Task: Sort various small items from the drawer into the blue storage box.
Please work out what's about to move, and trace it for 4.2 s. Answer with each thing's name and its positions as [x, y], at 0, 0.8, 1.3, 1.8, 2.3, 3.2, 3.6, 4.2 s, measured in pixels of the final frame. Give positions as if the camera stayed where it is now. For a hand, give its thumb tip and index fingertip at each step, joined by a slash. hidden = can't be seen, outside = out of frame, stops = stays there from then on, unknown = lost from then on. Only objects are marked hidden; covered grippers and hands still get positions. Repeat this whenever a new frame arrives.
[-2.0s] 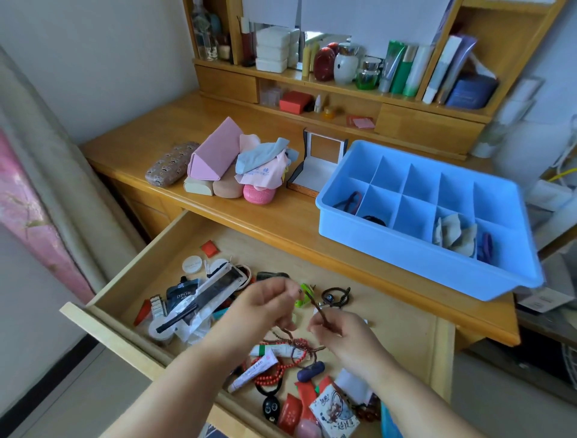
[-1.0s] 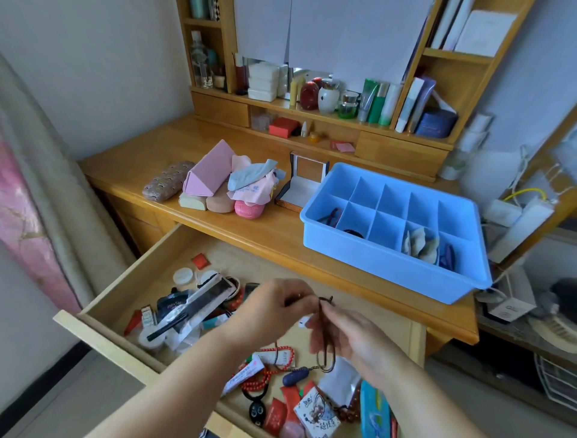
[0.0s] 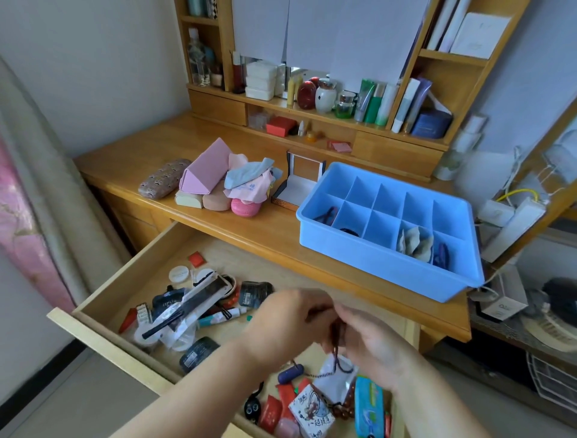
dark brown bead necklace: [336, 341] [337, 313] [314, 324] [321, 342] [342, 310] [337, 312] [364, 202] [349, 232]
left hand: [336, 311]/[329, 322] [316, 323]/[312, 333] [241, 289]/[245, 306] [323, 310]/[337, 313] [306, 322]/[302, 331] [323, 317]/[320, 295] [272, 314]/[270, 294] [239, 321]/[237, 300]
right hand: [328, 304]/[311, 322] [342, 296]/[318, 297] [365, 304]/[365, 319] [325, 311]/[320, 331] [345, 296]/[341, 289] [342, 305]/[339, 291] [364, 196]/[359, 191] [355, 213]/[351, 204]

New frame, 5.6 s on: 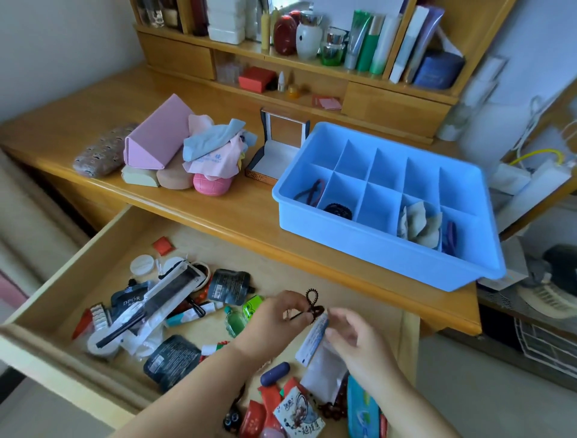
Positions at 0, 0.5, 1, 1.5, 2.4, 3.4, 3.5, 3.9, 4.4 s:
black hair tie with bow: [312, 304] [316, 221] [308, 192] stops
red bead necklace: [238, 370] [238, 370] [238, 370] [246, 355] [265, 319] [292, 358] [299, 345] [330, 344] [317, 341]
left hand: [309, 313]/[309, 316] [266, 312]/[272, 320] [229, 317]/[237, 308] [259, 353]/[259, 350] [171, 220]/[192, 244] [254, 300]/[232, 311] [219, 301]/[204, 314] [292, 351]/[289, 363] [238, 310]/[233, 331]
right hand: [324, 330]/[323, 309] [330, 217]/[328, 214] [308, 168]/[305, 167] [313, 374]/[308, 375] [322, 344]/[328, 366] [339, 311]/[339, 335] [359, 304]/[358, 326] [347, 308]/[330, 308] [366, 304]/[370, 330]

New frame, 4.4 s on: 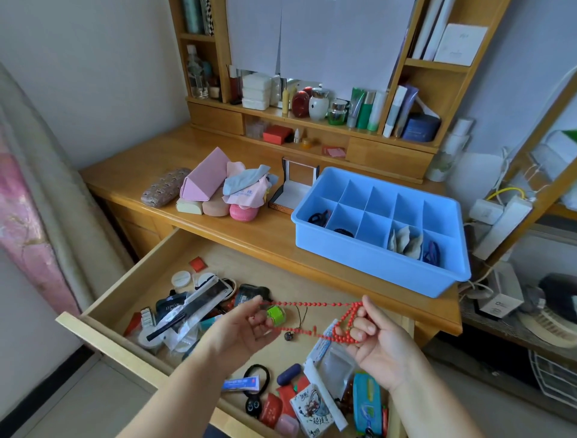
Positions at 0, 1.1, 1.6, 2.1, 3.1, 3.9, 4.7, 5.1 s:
red bead necklace: [325, 323] [322, 308] [355, 195] [344, 231] stops
plain black hair tie: [256, 379] [256, 379] [256, 379] [256, 379] [331, 267] hidden hidden hidden
white tube with green label: [325, 395] [325, 395] [325, 395] [325, 395] [325, 395] [325, 395] [316, 387] [326, 359]
illustrated white packet: [311, 411] [311, 411] [311, 411] [311, 411] [311, 411] [311, 411] [310, 415] [283, 356]
left hand: [265, 301]/[261, 316] [302, 307]/[299, 292] [265, 333]/[267, 317] [251, 331]/[257, 316] [256, 328]/[260, 326] [263, 341]/[270, 339] [317, 416]/[297, 385] [284, 354]/[277, 342]
right hand: [362, 297]/[364, 314] [339, 304]/[337, 287] [354, 187]/[346, 181] [354, 216]/[348, 210] [326, 267]/[325, 250] [310, 249]/[312, 234] [309, 401]/[326, 396] [327, 383]/[332, 388]

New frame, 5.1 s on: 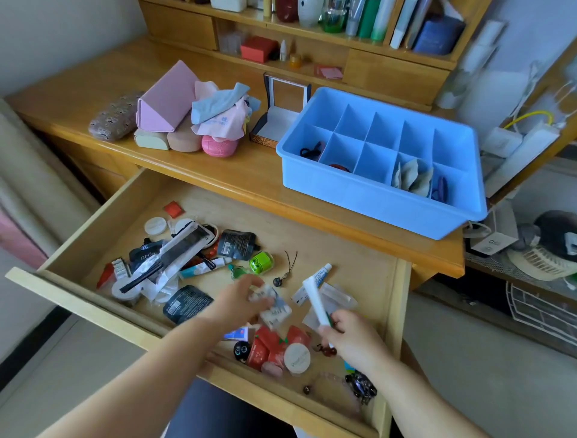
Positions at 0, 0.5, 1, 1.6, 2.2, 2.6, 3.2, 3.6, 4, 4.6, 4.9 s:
white tube with green label: [317, 304] [315, 296] [319, 279] stops
black bead bracelet: [361, 386] [361, 386] [354, 316] [362, 294] [330, 327] [326, 334] stops
dark red large-bead bracelet: hidden [332, 342] [332, 342] [333, 338] [271, 318] [297, 338] stops
black strap in clear packet: [180, 250] [180, 250] [180, 250] [180, 250] [180, 250] [180, 250] [184, 247] [194, 244] [286, 264] [277, 272] [277, 272]
long black hair clip: [141, 279] [141, 279] [141, 279] [141, 279] [141, 279] [141, 279] [165, 272] [183, 267] [179, 247] [231, 250] [279, 218]
left hand: [273, 301]/[265, 289] [245, 297]/[248, 273] [294, 326]/[304, 323] [323, 328]/[310, 339] [280, 313]/[276, 318] [231, 333]/[237, 315] [176, 268]/[167, 251] [184, 245]/[193, 245] [188, 238]/[194, 237] [235, 227]/[247, 244] [254, 225]/[271, 224]
right hand: [318, 327]/[323, 331] [335, 317]/[343, 314] [345, 318]/[348, 309] [354, 295]/[357, 285] [325, 334]/[323, 323] [285, 286]/[279, 287] [261, 325]/[258, 320] [212, 246]/[208, 255] [287, 260]/[282, 260] [254, 250]/[249, 245] [276, 228]/[268, 234]

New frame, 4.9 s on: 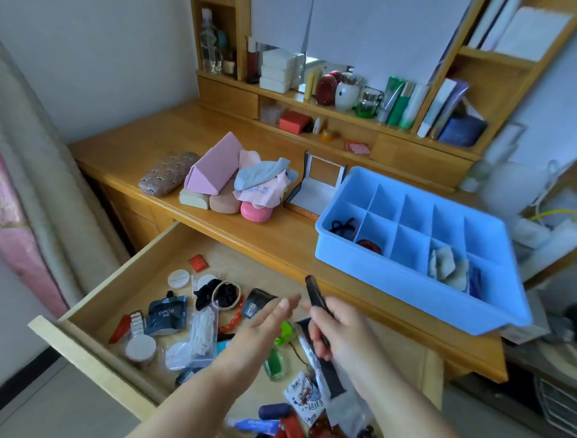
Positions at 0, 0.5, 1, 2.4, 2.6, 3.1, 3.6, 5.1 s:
beige hair ring: [225, 295] [225, 295] [229, 293] [336, 225] [336, 225] [336, 225] hidden hidden
small black brush: hidden hidden [238, 334] [233, 339] [251, 333] [303, 250] [346, 206] hidden
black scrunchie: [214, 294] [214, 294] [214, 294] [214, 294] [214, 294] [204, 285] [218, 280] [344, 225]
dark blue spout pouch: [167, 315] [167, 315] [167, 315] [167, 315] [167, 315] [167, 315] [167, 315] [224, 297]
clear bag of cotton swabs: [202, 334] [202, 334] [202, 334] [202, 334] [202, 334] [194, 339] [188, 342] hidden
left hand: [291, 303]/[304, 299] [212, 308]/[217, 299] [229, 300]/[230, 297] [214, 335]/[218, 333] [238, 330]/[242, 325] [238, 293]/[240, 292] [212, 274]/[212, 277] [205, 335]/[229, 305]
right hand: [312, 307]/[303, 313] [332, 215]/[350, 208] [294, 310]/[290, 293] [276, 302]/[274, 309] [256, 330]/[250, 319] [319, 250]/[314, 250] [340, 205]/[349, 222] [307, 321]/[306, 314]

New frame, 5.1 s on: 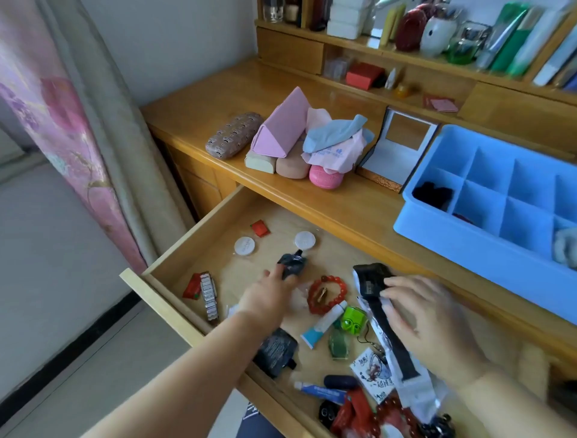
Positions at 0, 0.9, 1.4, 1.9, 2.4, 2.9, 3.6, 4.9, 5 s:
black strap in clear packet: [394, 343] [394, 343] [394, 343] [394, 343] [394, 343] [403, 388] [477, 369] [530, 230] [523, 228]
silver metal watch band: [208, 296] [214, 315] [282, 269] [445, 300] [540, 228] [538, 234] [536, 245] hidden hidden
left hand: [270, 301]/[293, 273] [211, 287]/[198, 272] [279, 274]/[274, 257] [426, 292]/[419, 293] [322, 300]/[326, 298] [348, 334]/[380, 325] [410, 324]/[440, 340] [357, 348]/[380, 334] [359, 348]/[381, 334]
right hand: [387, 301]/[382, 292] [386, 365]/[375, 354] [380, 333]/[372, 319] [431, 299]/[425, 274] [546, 215]/[549, 219] [516, 238]/[503, 251] [438, 350]/[428, 323] [524, 205]/[526, 219] [522, 208]/[521, 215]

